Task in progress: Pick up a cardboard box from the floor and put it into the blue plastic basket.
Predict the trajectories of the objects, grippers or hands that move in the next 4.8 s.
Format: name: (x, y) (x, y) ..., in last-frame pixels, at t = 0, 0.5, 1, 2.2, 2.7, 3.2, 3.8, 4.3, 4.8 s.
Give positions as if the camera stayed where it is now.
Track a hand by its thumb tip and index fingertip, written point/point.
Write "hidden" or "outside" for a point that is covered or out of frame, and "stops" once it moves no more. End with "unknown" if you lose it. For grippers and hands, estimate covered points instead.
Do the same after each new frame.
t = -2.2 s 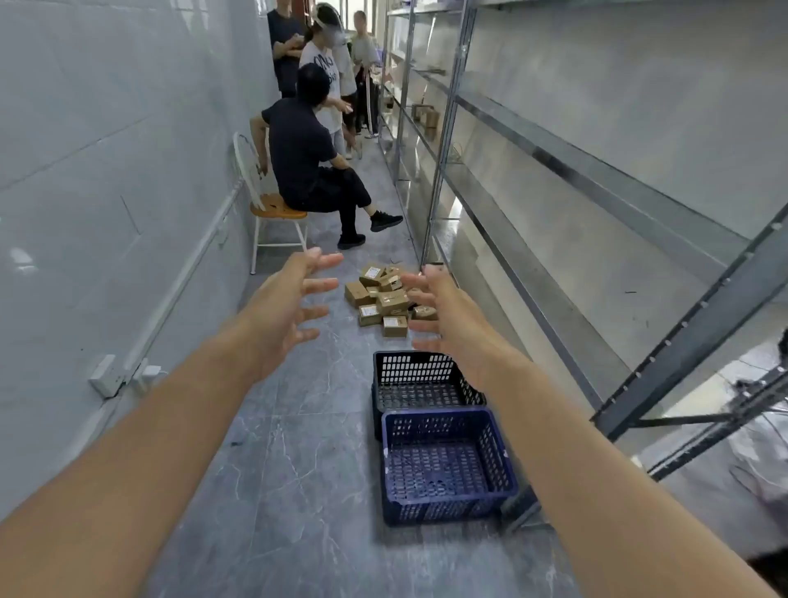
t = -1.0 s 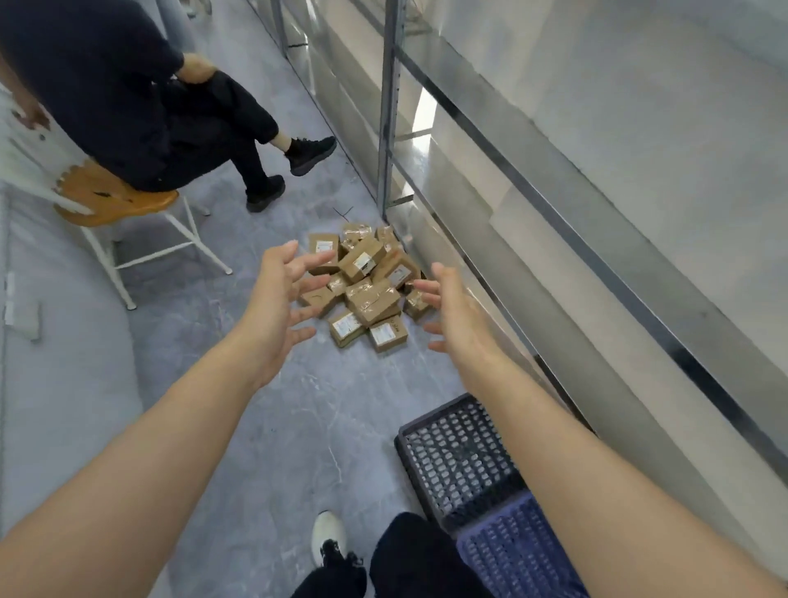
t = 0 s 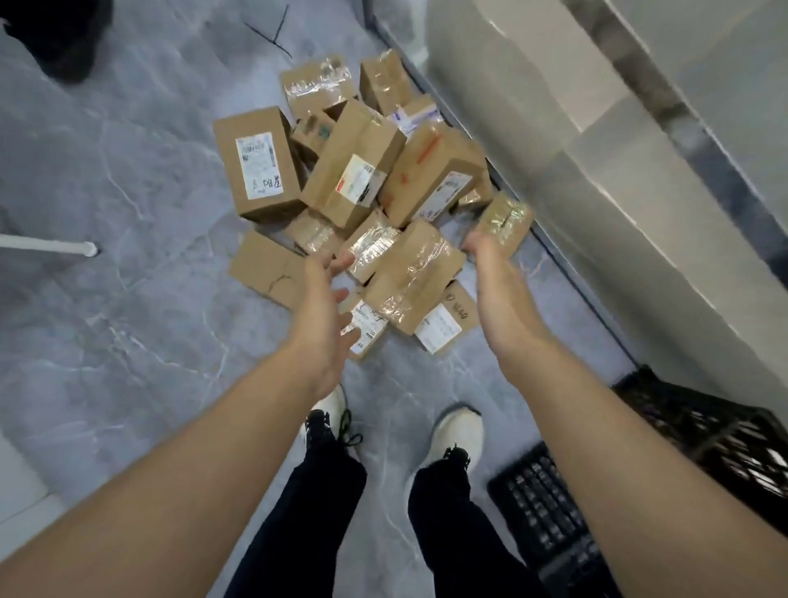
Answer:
taped cardboard box with two white labels: (414, 276) (402, 285) (425, 238) hidden hidden hidden hidden hidden hidden
left hand: (328, 251)/(363, 256) (350, 257)/(371, 273) (310, 211)/(351, 246) unknown
right hand: (470, 234)/(443, 261) (423, 227)/(442, 225) (550, 179)/(520, 221) unknown

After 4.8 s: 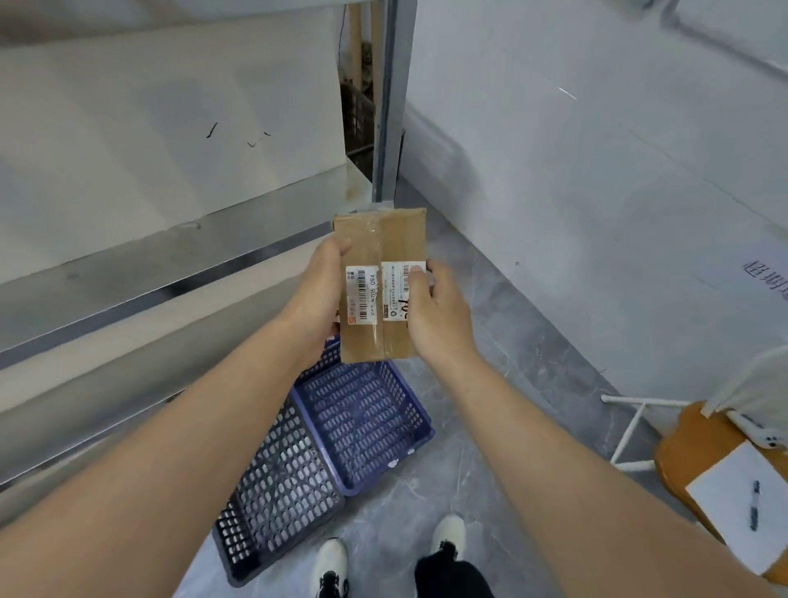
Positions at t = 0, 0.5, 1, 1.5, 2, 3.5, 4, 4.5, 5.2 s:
taped cardboard box with two white labels: (380, 285) (365, 281) (350, 340) (358, 373) stops
left hand: (341, 242)/(368, 255) (348, 248)/(364, 255) (331, 333)/(340, 338) (343, 373)/(356, 372) (345, 375)/(356, 372) (279, 168)/(238, 125) unknown
right hand: (416, 265)/(406, 263) (388, 256)/(378, 259) (365, 323)/(358, 329) (359, 366)/(366, 360) (352, 364)/(361, 363) (388, 101)/(301, 109) unknown

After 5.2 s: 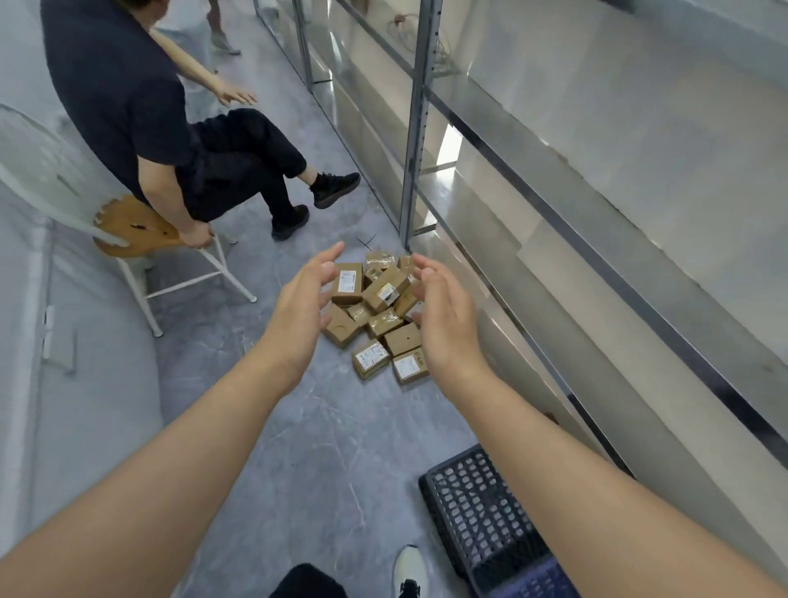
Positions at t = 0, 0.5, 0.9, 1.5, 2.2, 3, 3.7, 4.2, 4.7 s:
cardboard box with large white label marked 7786: (340, 324) (340, 324) (340, 324) (335, 323) (337, 304) (349, 195) (443, 53) (555, 137) (625, 417)
left hand: (328, 262)/(347, 238) (300, 206)/(314, 202) (311, 227)/(319, 234) (317, 309)/(324, 315) (310, 285)/(316, 294) (312, 160)/(333, 171) outside/(423, 19) (516, 38)/(548, 73) (616, 257)/(639, 330)
right hand: (426, 266)/(404, 251) (346, 211)/(339, 214) (348, 234)/(339, 236) (340, 304)/(336, 310) (354, 282)/(343, 293) (368, 187)/(363, 186) (466, 35)/(464, 32) (576, 125)/(587, 126) (668, 497)/(705, 498)

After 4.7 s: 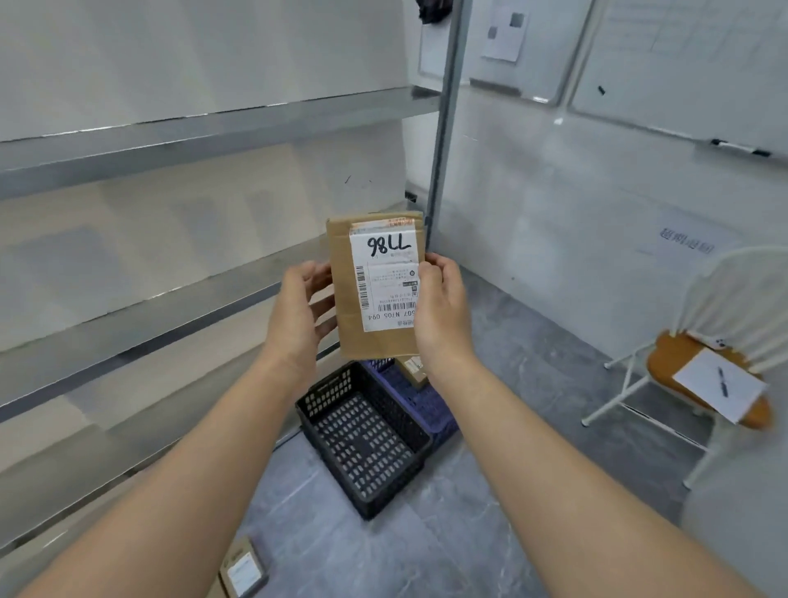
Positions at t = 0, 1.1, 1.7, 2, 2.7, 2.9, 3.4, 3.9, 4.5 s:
cardboard box with large white label marked 7786: (378, 285) (460, 259) (427, 268) (428, 293) (404, 356) (399, 365) (394, 373) stops
left hand: (309, 265)/(344, 267) (430, 252)/(443, 254) (410, 265)/(420, 264) (414, 292)/(421, 292) (394, 356)/(402, 354) (391, 364)/(398, 364) (388, 374)/(393, 372) (394, 351)/(400, 345) (393, 283)/(396, 283)
right hand: (423, 263)/(414, 258) (475, 246)/(468, 251) (435, 263)/(431, 266) (435, 290)/(427, 294) (409, 354)/(406, 357) (404, 363)/(399, 365) (402, 374)/(398, 374) (403, 346)/(399, 351) (402, 278)/(394, 280)

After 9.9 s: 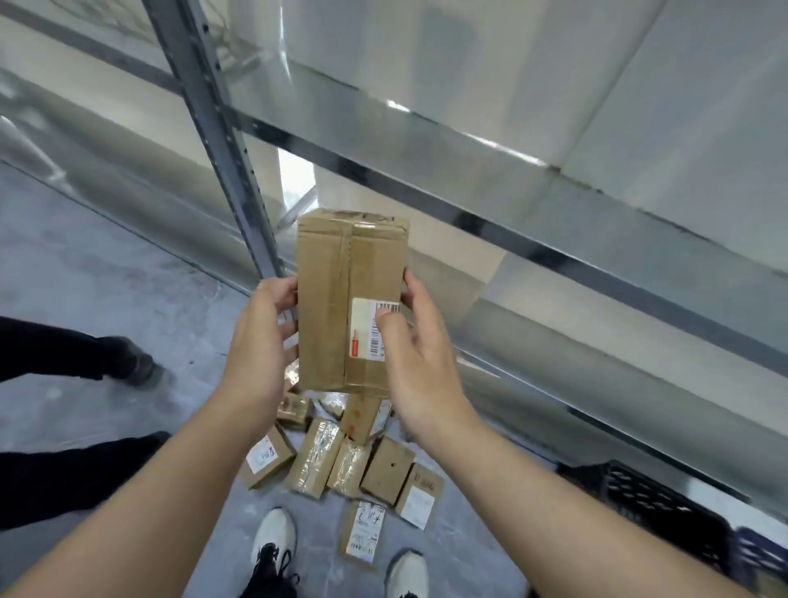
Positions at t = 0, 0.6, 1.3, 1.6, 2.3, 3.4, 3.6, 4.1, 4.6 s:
long cardboard box with red-and-white barcode label: (351, 303) hidden hidden hidden hidden hidden hidden outside outside

